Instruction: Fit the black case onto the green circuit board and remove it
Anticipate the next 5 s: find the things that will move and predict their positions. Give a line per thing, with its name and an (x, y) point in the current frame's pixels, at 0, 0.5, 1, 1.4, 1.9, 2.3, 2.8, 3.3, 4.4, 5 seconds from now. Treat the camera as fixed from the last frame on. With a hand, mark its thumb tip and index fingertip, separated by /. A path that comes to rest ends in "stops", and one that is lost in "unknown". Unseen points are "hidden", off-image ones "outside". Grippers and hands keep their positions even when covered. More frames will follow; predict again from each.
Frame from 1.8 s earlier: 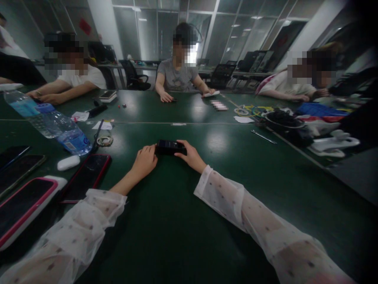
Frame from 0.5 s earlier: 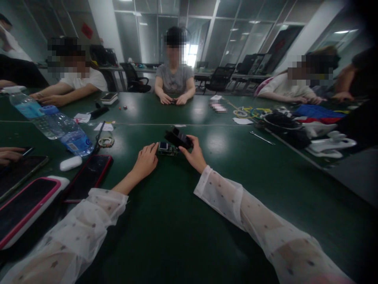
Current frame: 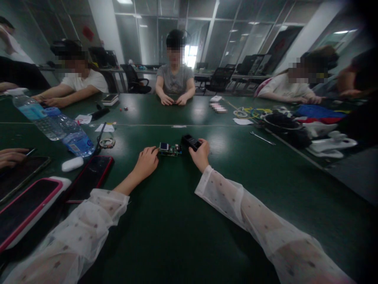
black plastic case: (192, 144) (192, 144) (191, 141) (177, 142) (173, 146) (172, 147) (172, 149) (172, 150) (174, 149) (175, 148)
left hand: (156, 156)/(160, 150) (156, 157)/(159, 150) (157, 157)/(160, 150) (156, 156)/(154, 138) (156, 156)/(158, 140) (156, 156)/(159, 142) (156, 156)/(159, 141) (156, 156)/(159, 147) (157, 157)/(158, 150) (157, 156)/(159, 145)
right hand: (191, 148)/(198, 140) (190, 148)/(198, 141) (191, 146)/(196, 138) (180, 150)/(184, 137) (179, 152)/(177, 139) (178, 153)/(176, 141) (176, 156)/(175, 142) (177, 151)/(177, 142) (177, 156)/(180, 143) (178, 155)/(179, 142)

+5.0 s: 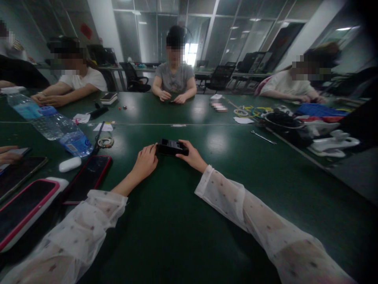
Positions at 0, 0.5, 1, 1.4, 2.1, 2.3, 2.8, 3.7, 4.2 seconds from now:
black plastic case: (174, 148) (174, 145) (191, 136) (195, 143) (194, 143) (194, 142) (193, 144) (193, 143) (194, 136)
left hand: (156, 156)/(158, 144) (155, 156)/(158, 145) (155, 156)/(158, 149) (156, 156)/(158, 149) (155, 156)/(157, 148) (156, 156)/(157, 148) (156, 156)/(158, 148) (156, 156)/(158, 148) (155, 155)/(149, 136)
right hand: (177, 155)/(178, 141) (177, 152)/(180, 142) (192, 145)/(199, 138) (193, 149)/(204, 141) (192, 148)/(201, 141) (192, 148)/(201, 141) (193, 149)/(199, 141) (194, 148)/(201, 142) (194, 144)/(203, 138)

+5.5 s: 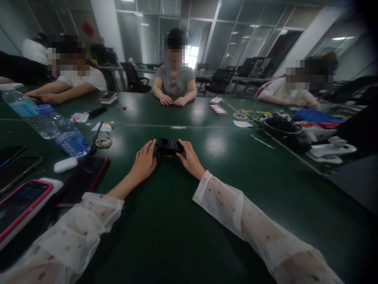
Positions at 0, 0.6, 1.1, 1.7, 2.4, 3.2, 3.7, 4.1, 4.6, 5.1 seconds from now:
black plastic case: (170, 147) (169, 151) (170, 152) (169, 152) (170, 151) (172, 149) (183, 138) (194, 144) stops
left hand: (154, 158)/(155, 140) (154, 157)/(154, 144) (155, 157)/(154, 150) (155, 158)/(154, 152) (154, 158)/(155, 151) (154, 157)/(154, 143) (154, 157)/(156, 147) stops
right hand: (178, 153)/(178, 138) (175, 157)/(180, 137) (175, 158)/(176, 142) (175, 158)/(175, 143) (175, 158)/(175, 143) (175, 156)/(177, 144) (185, 147)/(192, 138) (193, 150)/(201, 145) (192, 151)/(205, 143) (193, 151)/(203, 145)

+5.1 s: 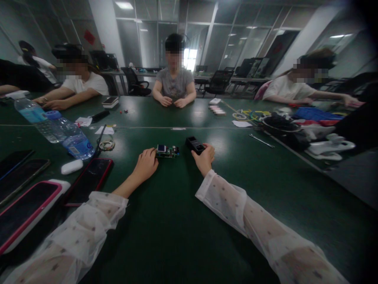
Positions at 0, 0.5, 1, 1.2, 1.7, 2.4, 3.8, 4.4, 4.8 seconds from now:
black plastic case: (196, 146) (196, 146) (197, 145) (198, 144) (178, 142) (170, 147) (165, 150) (166, 150) (168, 151)
left hand: (157, 158)/(158, 151) (156, 158)/(157, 151) (157, 159)/(158, 152) (157, 158)/(158, 152) (156, 158)/(154, 143) (155, 159)/(154, 141) (155, 158)/(152, 147) (156, 158)/(153, 146) (156, 158)/(153, 150)
right hand: (194, 152)/(203, 145) (194, 153)/(202, 146) (196, 152)/(203, 145) (197, 150)/(205, 143) (182, 150)/(186, 138) (178, 154)/(177, 139) (177, 155)/(176, 141) (176, 155)/(170, 145) (175, 157)/(177, 140)

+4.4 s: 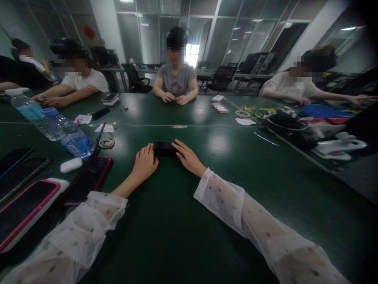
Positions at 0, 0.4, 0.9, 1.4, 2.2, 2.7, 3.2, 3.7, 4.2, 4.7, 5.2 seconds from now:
black plastic case: (167, 148) (169, 150) (170, 150) (172, 148) (174, 146) (197, 135) (202, 145) stops
left hand: (157, 157)/(154, 144) (156, 157)/(154, 149) (157, 157)/(156, 148) (156, 157)/(158, 144) (156, 158)/(158, 151) (157, 157)/(158, 150) (156, 157)/(157, 151) (156, 157)/(155, 147) unknown
right hand: (177, 153)/(171, 143) (176, 156)/(178, 138) (176, 156)/(176, 143) (176, 156)/(177, 144) (177, 153)/(181, 143) (196, 146)/(206, 138) (199, 150)/(209, 145) (201, 147)/(215, 138) (196, 150)/(209, 144) stops

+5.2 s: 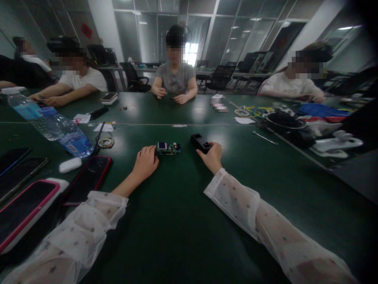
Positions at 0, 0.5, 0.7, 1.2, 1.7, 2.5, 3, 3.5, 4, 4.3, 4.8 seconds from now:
black plastic case: (201, 144) (191, 138) (178, 140) (171, 142) (168, 147) (171, 148) (171, 149) (171, 149) (172, 148) (172, 147) (189, 138)
left hand: (156, 156)/(157, 147) (153, 153)/(153, 138) (152, 153)/(155, 138) (154, 154)/(156, 138) (153, 155)/(156, 145) (153, 156)/(154, 147) (153, 156)/(156, 147) (153, 156)/(155, 148) (154, 153)/(157, 147) (154, 153)/(156, 143) (155, 155)/(158, 148)
right hand: (198, 148)/(208, 143) (194, 146)/(200, 135) (183, 148)/(187, 134) (178, 148)/(178, 134) (176, 152)/(173, 139) (176, 154)/(176, 138) (176, 154)/(175, 142) (175, 155)/(176, 142) (175, 155)/(176, 143) (176, 153)/(178, 141) (190, 145)/(197, 137)

